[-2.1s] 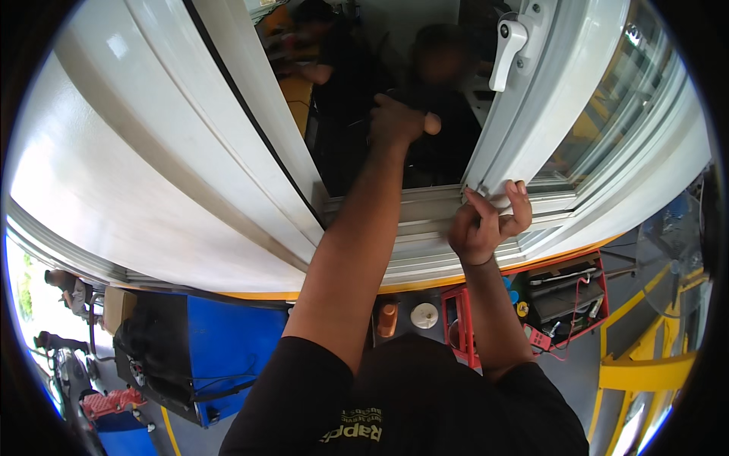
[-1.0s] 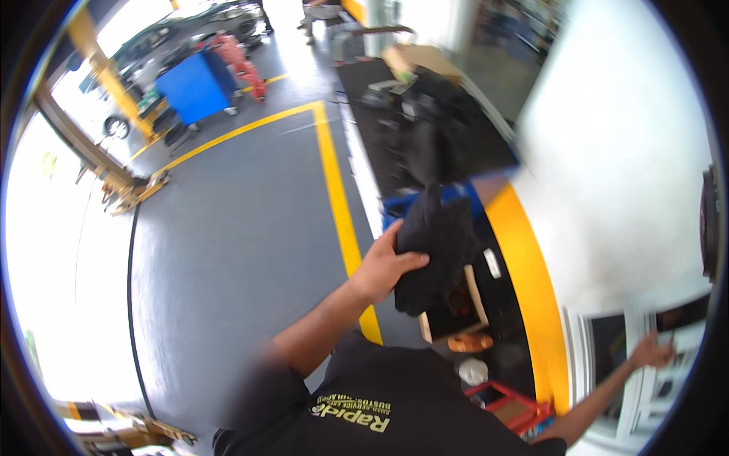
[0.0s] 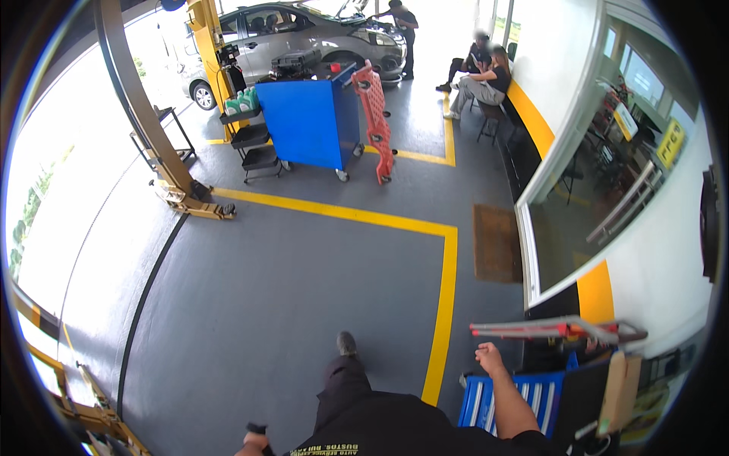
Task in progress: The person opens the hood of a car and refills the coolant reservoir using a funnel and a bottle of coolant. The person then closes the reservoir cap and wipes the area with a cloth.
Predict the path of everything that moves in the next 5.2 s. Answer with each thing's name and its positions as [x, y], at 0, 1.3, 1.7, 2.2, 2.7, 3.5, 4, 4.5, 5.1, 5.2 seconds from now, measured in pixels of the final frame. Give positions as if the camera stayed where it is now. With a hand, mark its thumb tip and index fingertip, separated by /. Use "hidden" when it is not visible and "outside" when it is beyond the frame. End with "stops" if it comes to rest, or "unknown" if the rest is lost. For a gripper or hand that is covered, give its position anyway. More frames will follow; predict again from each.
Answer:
black cloth: [257, 433] hidden [412, 70] [391, 61] [404, 50] [417, 37] [408, 32] [397, 29] stops
left hand: [268, 434]/[267, 424] [397, 137]/[396, 141] [415, 70]/[412, 69] [394, 60]/[389, 60] [407, 49]/[405, 50] [418, 37]/[416, 36] [408, 31]/[406, 32] [398, 29]/[396, 29] stops
right hand: [475, 352]/[478, 348] [437, 93]/[436, 96] [414, 68]/[413, 71] [391, 58]/[390, 61] [406, 48]/[406, 49] [416, 37]/[418, 36] [416, 32]/[416, 32] [398, 28]/[397, 28] [384, 21]/[383, 21] [382, 22]/[381, 21]

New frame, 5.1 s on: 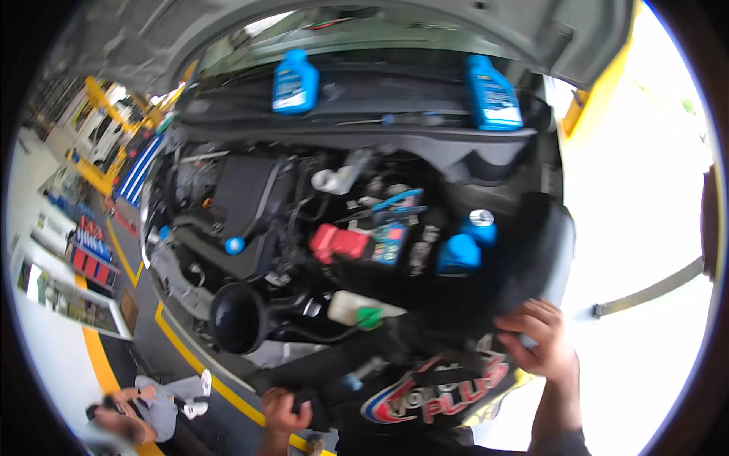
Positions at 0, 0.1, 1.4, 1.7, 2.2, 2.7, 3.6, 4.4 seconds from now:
black cloth: [305, 408] [301, 410] [462, 378] [462, 366] [453, 381] [461, 350] [484, 338] [483, 335]
left hand: [307, 403]/[296, 398] [297, 404]/[286, 400] [464, 375]/[456, 370] [469, 373]/[459, 369] [462, 384]/[451, 384] [468, 343]/[457, 328] [461, 362]/[457, 339] [467, 362]/[460, 336]
right hand: [516, 350]/[520, 341] [506, 329]/[506, 317] [516, 380]/[511, 383] [531, 370]/[522, 380] [576, 314]/[572, 313] [434, 136]/[430, 113] [436, 121]/[429, 105] [437, 123]/[422, 104]

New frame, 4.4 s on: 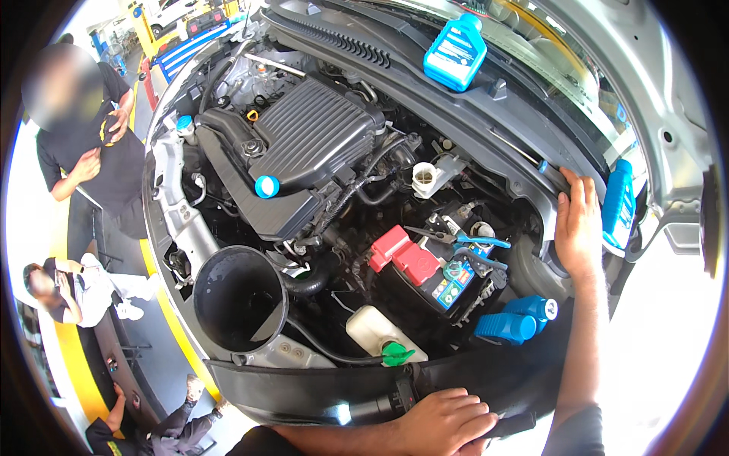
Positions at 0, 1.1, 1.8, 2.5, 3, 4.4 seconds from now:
left hand: [478, 444]/[487, 420] [463, 445]/[468, 422] [455, 441]/[460, 418] [464, 440]/[467, 413] stops

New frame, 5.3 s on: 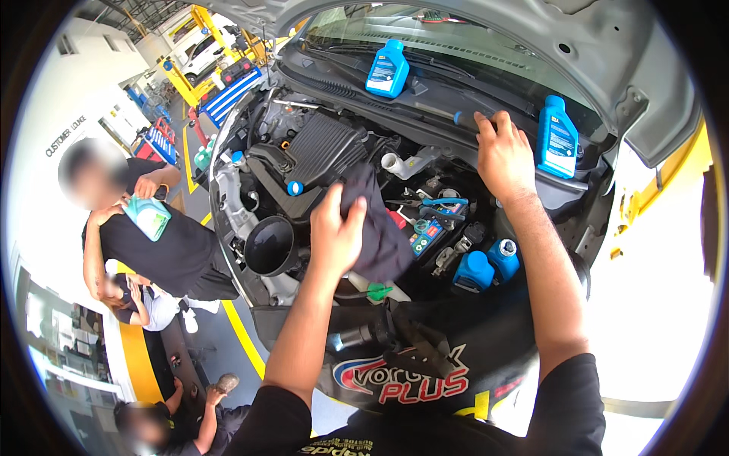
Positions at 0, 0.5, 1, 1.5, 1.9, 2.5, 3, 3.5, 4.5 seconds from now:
black cloth: [374, 226] [382, 185] [392, 190] [402, 186] [379, 183] [390, 188] [373, 174] [381, 181] [386, 171]
screwdriver with blue and grey handle: [458, 117] [441, 146] [406, 149] [360, 140] [361, 139] [373, 136] [385, 132] [384, 145] [440, 153]
left hand: [364, 203]/[353, 202] [382, 166]/[377, 156] [388, 165]/[381, 154] [411, 190]/[373, 156] [374, 169]/[369, 159] [399, 180]/[380, 153] [362, 163]/[356, 153] [384, 166]/[373, 149] [380, 170]/[381, 159]
right hand: [486, 142]/[479, 117] [458, 158]/[459, 138] [405, 156]/[401, 141] [370, 148]/[360, 131] [371, 145]/[360, 122] [375, 151]/[362, 135] [385, 143]/[383, 128] [386, 155]/[384, 140] [440, 162]/[443, 143]

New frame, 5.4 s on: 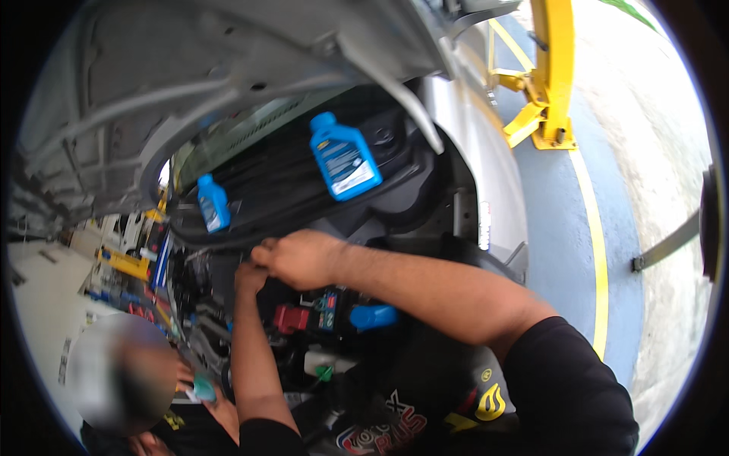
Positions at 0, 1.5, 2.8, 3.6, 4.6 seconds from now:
left hand: [270, 266]/[259, 257] [273, 268]/[263, 257] [287, 265]/[274, 262] stops
right hand: [277, 276]/[265, 258] [255, 267]/[243, 260] [259, 267]/[242, 265] [256, 272]/[244, 269] [255, 268]/[245, 261]

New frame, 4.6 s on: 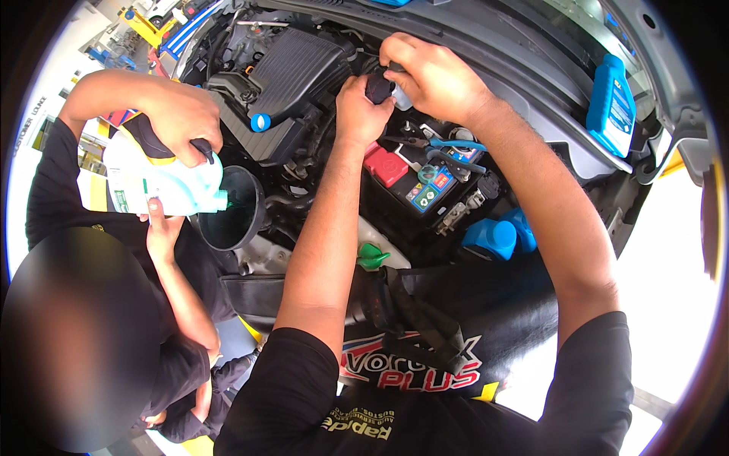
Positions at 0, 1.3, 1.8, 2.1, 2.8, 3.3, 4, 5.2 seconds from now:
black cloth: [378, 88] [378, 88] [374, 81] [375, 80] [377, 87] [372, 84] [369, 76] [372, 76]
screwdriver with blue and grey handle: [393, 68] [389, 66] [395, 59] [399, 62] [375, 81] [411, 65] [406, 55] [388, 77]
left hand: [391, 98]/[378, 83] [382, 99]/[376, 75] [379, 92]/[370, 83] [379, 94]/[368, 82] [394, 96]/[378, 76] [379, 95]/[371, 81] [365, 88]/[359, 72] [379, 92]/[372, 82]
right hand: [389, 75]/[388, 57] [392, 72]/[388, 57] [397, 67]/[393, 48] [400, 72]/[397, 52] [382, 82]/[379, 71] [405, 72]/[410, 56] [402, 65]/[402, 47] [392, 84]/[385, 69]

